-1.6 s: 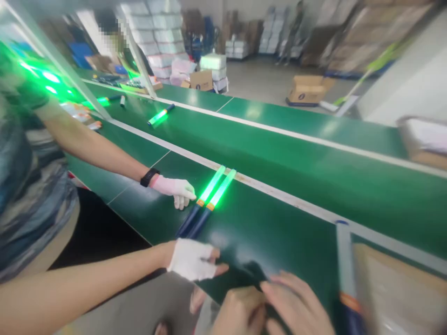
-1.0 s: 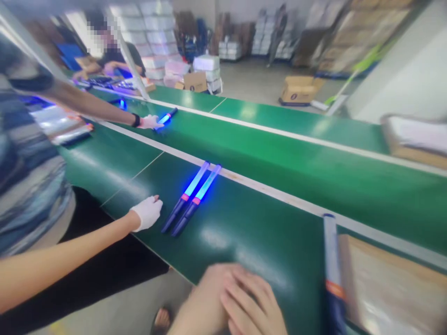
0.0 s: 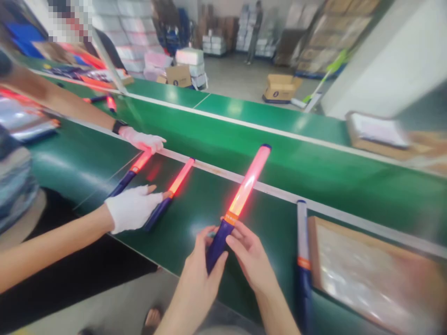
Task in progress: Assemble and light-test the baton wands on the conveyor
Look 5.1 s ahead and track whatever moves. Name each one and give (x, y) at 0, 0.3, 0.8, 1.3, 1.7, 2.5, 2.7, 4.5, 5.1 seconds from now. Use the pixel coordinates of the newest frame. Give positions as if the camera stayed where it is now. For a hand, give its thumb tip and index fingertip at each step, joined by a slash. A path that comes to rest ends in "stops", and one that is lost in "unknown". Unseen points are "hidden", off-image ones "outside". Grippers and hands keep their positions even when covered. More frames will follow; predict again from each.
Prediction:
LED baton wand with navy handle: (231, 218) (252, 228) (283, 232) (314, 237) (335, 240) (312, 233) (304, 232) (374, 222) (356, 232)
left hand: (224, 252)/(217, 230) (230, 242)/(226, 227) unknown
right hand: (226, 235)/(218, 224) (232, 244)/(220, 228) (342, 285)/(332, 284) (341, 270)/(335, 266) (347, 274)/(339, 273) (340, 276)/(339, 282) (350, 272)/(350, 278) (314, 259)/(305, 270) (314, 265)/(307, 276)

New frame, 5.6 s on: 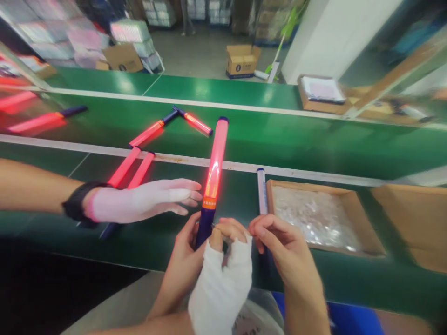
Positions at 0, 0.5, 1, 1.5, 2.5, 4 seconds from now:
LED baton wand with navy handle: (210, 202) (218, 195) (228, 188) (228, 190) (220, 186) (216, 185)
left hand: (228, 230)/(220, 221) (210, 221)/(212, 208) (204, 216)/(210, 204) (187, 220)/(194, 208) (175, 234)/(194, 216) (173, 230)/(186, 203)
right hand: (253, 227)/(251, 237) (256, 225)/(254, 236) (299, 215)/(299, 215) (307, 221)/(310, 221) (297, 226)/(298, 225) (298, 223)/(295, 221)

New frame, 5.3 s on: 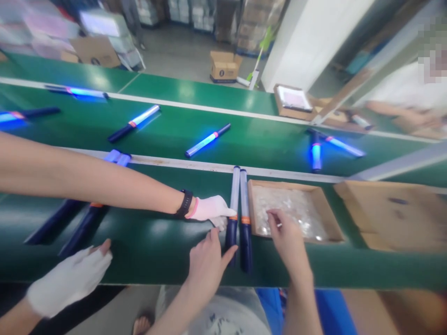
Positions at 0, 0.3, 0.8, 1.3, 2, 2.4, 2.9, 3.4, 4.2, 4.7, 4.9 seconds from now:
LED baton wand with navy handle: (233, 217) (233, 217) (231, 212) (231, 213) (231, 215) (232, 214) (232, 214) (229, 212) (231, 209) (230, 205) (226, 204)
left hand: (227, 244)/(217, 235) (237, 248)/(223, 228) (228, 244)/(224, 224) (232, 245)/(224, 222) (234, 249)/(224, 222) (234, 251)/(224, 223) (235, 251)/(225, 223) (231, 245)/(227, 230) (225, 238)/(225, 230) (220, 236)/(211, 220) (218, 235)/(215, 224)
right hand: (270, 216)/(266, 214) (271, 218)/(265, 212) (271, 220)/(265, 215) (271, 220)/(266, 215) (270, 223)/(267, 219) (270, 222)/(266, 217) (268, 221)/(265, 216) (264, 222)/(259, 221) (239, 221)/(245, 210) unknown

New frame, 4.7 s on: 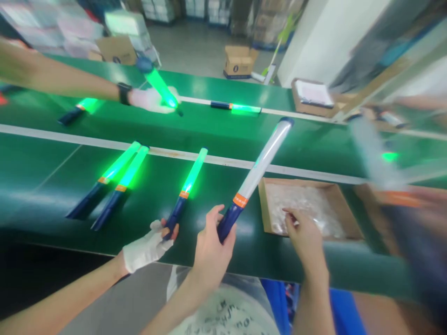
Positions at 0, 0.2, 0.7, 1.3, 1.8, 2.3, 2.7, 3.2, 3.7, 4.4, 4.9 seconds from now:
LED baton wand with navy handle: (243, 196) (240, 195) (235, 204) (227, 205) (224, 202) (222, 202) (215, 199) (213, 200) (216, 198) (198, 194) (176, 198)
left hand: (232, 225)/(224, 209) (231, 222)/(228, 213) (224, 214)/(232, 226) (218, 213)/(226, 226) (215, 212)/(226, 223) (214, 211)/(228, 223) (208, 210)/(225, 228) (208, 211)/(222, 232) (207, 209)/(230, 224) (189, 206)/(206, 217) (171, 211)/(179, 232)

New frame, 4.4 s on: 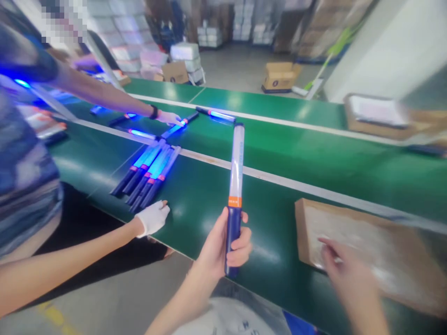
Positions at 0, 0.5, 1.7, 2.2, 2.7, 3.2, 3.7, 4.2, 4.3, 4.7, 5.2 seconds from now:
LED baton wand with navy handle: (235, 199) (208, 198) (245, 188) (227, 162) (209, 135) stops
LED baton wand with navy handle: (136, 133) (136, 133) (136, 133) (136, 133) (136, 133) (136, 133) (136, 133) (264, 161) (263, 160) (232, 176) (215, 187)
left hand: (227, 208)/(243, 222) (210, 209)/(215, 230) (231, 208)/(234, 209) unknown
right hand: (320, 248)/(316, 241) (316, 244)/(312, 238) (322, 242)/(316, 237) (321, 243)/(315, 237) (327, 241)/(320, 237) (321, 243)/(314, 239) (325, 234)/(320, 233) (323, 231)/(316, 231) (324, 232)/(317, 232) (320, 228)/(313, 228) (322, 232)/(318, 233)

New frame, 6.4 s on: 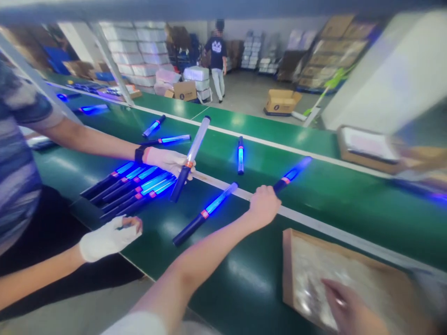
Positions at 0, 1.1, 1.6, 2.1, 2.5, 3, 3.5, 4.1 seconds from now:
LED baton wand with navy handle: (285, 181) (236, 231) (241, 227) (246, 224) (235, 231) stops
left hand: (273, 201)/(270, 195) (218, 249)/(216, 233) unknown

